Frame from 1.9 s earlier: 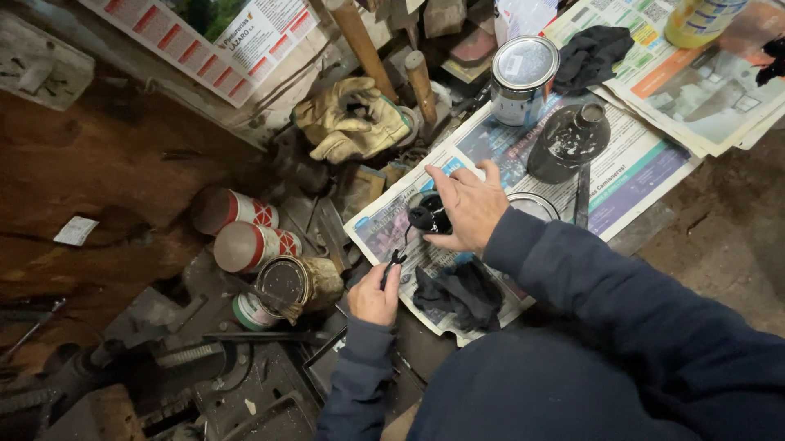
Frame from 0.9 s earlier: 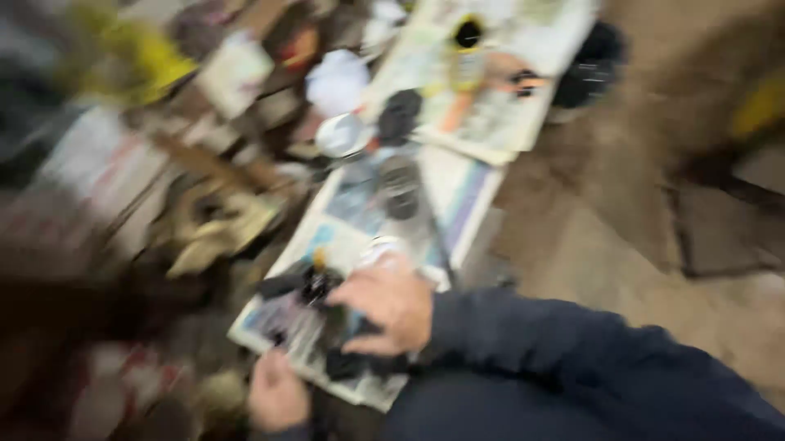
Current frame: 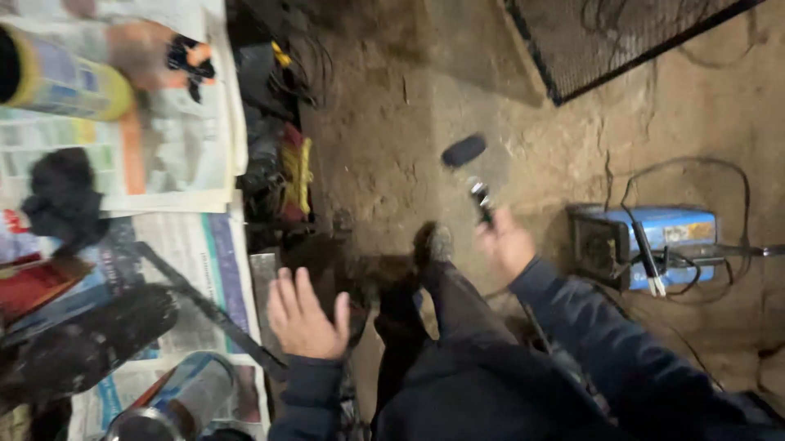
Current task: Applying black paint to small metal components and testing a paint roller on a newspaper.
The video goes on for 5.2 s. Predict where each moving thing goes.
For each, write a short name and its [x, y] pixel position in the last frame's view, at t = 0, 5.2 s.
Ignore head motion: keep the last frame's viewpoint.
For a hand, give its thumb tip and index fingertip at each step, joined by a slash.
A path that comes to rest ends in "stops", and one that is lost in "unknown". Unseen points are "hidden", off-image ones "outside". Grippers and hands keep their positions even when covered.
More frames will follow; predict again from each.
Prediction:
small black paint roller: [469, 172] [406, 113]
right hand: [487, 225]/[484, 236] [412, 102]/[409, 102]

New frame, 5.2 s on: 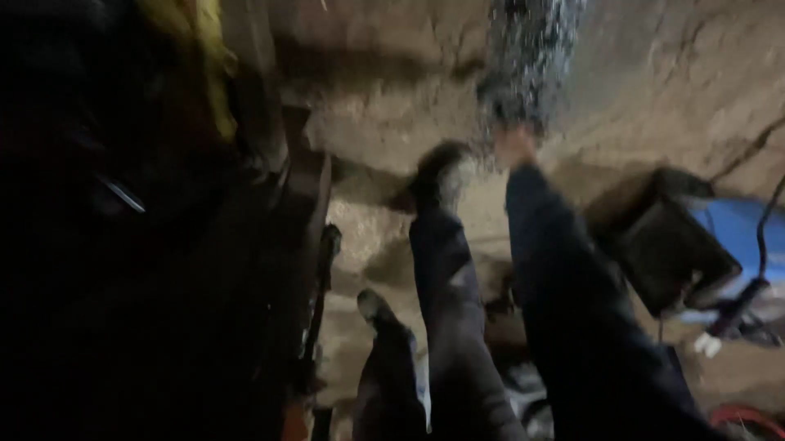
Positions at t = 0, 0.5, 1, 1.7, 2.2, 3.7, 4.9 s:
small black paint roller: [500, 100] [480, 142] [460, 181] [8, 292] [41, 328] [91, 381] outside
right hand: [520, 87]/[516, 83] [548, 45]/[541, 51] [463, 216]/[468, 220] [153, 281]/[145, 261] outside outside outside

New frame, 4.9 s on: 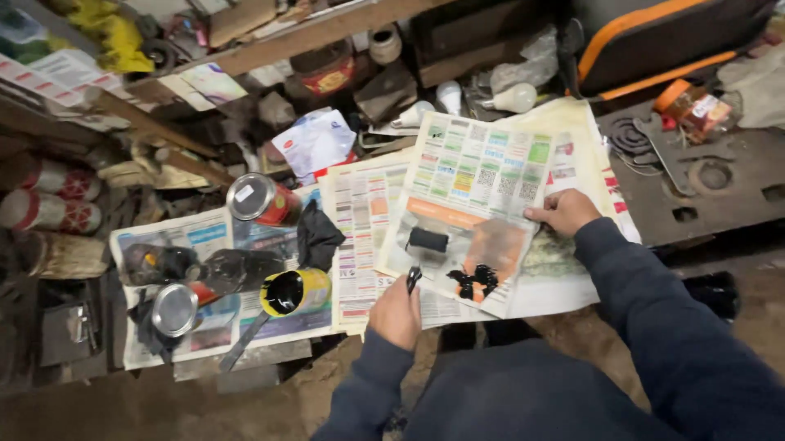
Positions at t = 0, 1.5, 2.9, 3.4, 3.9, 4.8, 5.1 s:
small black paint roller: [422, 252] [414, 258] [453, 264] [456, 242] [399, 281] [449, 267] [436, 289]
paint-stained newspaper sheet with orange advert: [466, 211] [483, 222] [511, 220] [520, 232] [501, 250] [454, 261] [455, 258]
left hand: [416, 286]/[408, 277] [401, 289]/[391, 285] [443, 286]/[430, 286] [450, 266]/[441, 264] [393, 316]/[386, 309] [440, 299]/[429, 298] [425, 317]/[412, 317]
right hand: [528, 216]/[543, 220] [527, 216]/[526, 197] [554, 217]/[558, 210] [563, 203]/[564, 204] [546, 279]/[528, 269] [513, 292]/[507, 276] [512, 283]/[512, 270]

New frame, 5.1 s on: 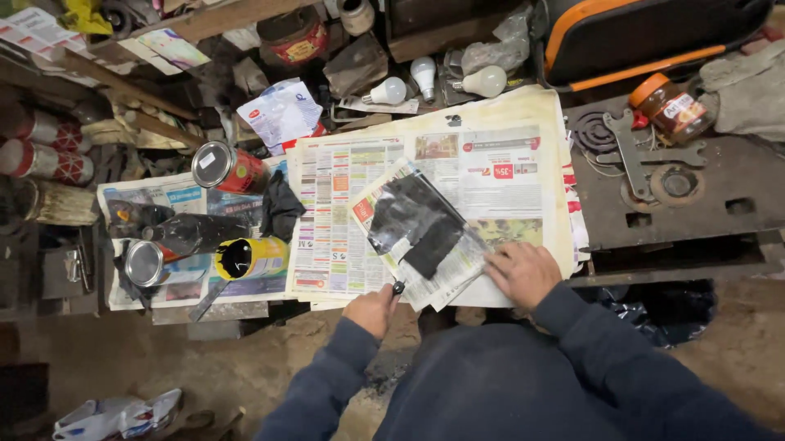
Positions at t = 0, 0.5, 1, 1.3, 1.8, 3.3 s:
small black paint roller: [415, 267] [401, 262] [433, 197] [421, 253] [417, 265] [414, 285]
paint-stained newspaper sheet with orange advert: [420, 235] [445, 217] [451, 224] [452, 223] [452, 215] [429, 246]
left hand: [401, 293]/[389, 293] [397, 299]/[389, 286] [431, 228]/[421, 232] [420, 277]/[410, 277] [408, 301]/[401, 291] [406, 318]/[401, 312]
right hand: [488, 266]/[489, 253] [481, 259]/[492, 264] [478, 276]/[487, 280] [481, 274]/[490, 279] [485, 246]/[497, 247] [491, 253]/[478, 243]

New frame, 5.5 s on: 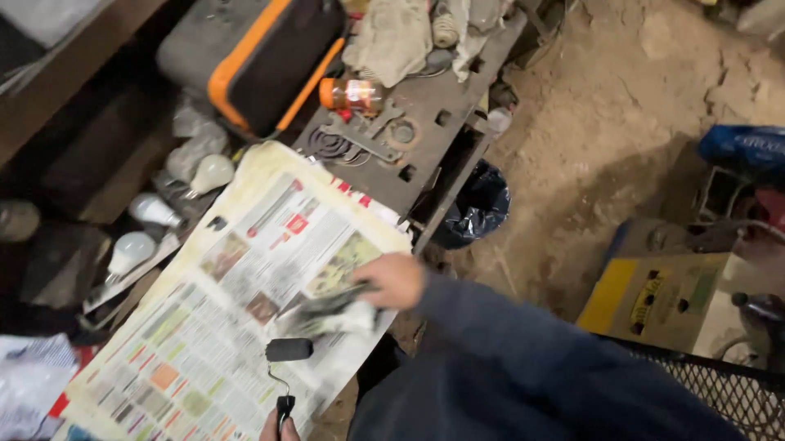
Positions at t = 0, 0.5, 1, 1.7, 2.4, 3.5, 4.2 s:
small black paint roller: hidden hidden [299, 351] [310, 401] [331, 401] [297, 333] [328, 355]
paint-stained newspaper sheet with orange advert: [329, 311] [516, 225] hidden hidden hidden hidden hidden
right hand: [369, 298]/[362, 282] [529, 225]/[535, 222] [498, 231]/[505, 221] [377, 318]/[349, 285] [382, 314]/[351, 284] stops

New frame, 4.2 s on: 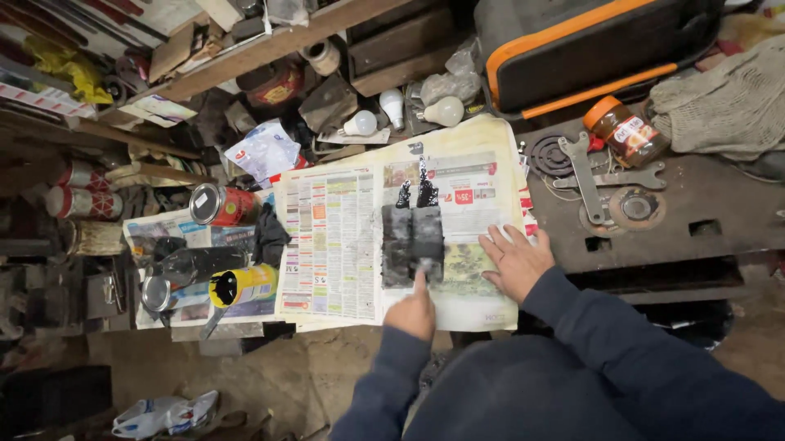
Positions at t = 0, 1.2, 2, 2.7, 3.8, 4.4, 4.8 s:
small black paint roller: [424, 255] [442, 226] [461, 228] [433, 282] [370, 231] [345, 270] [347, 271]
left hand: [426, 296]/[415, 267] [450, 269]/[437, 240] [462, 276]/[450, 247] [422, 312]/[417, 288] [369, 260]/[366, 252] [342, 291]/[341, 279] [344, 305]/[340, 280]
right hand: [487, 274]/[484, 235] [492, 276]/[486, 237] [498, 276]/[494, 236] [502, 278]/[497, 240] [516, 281]/[510, 245] stops

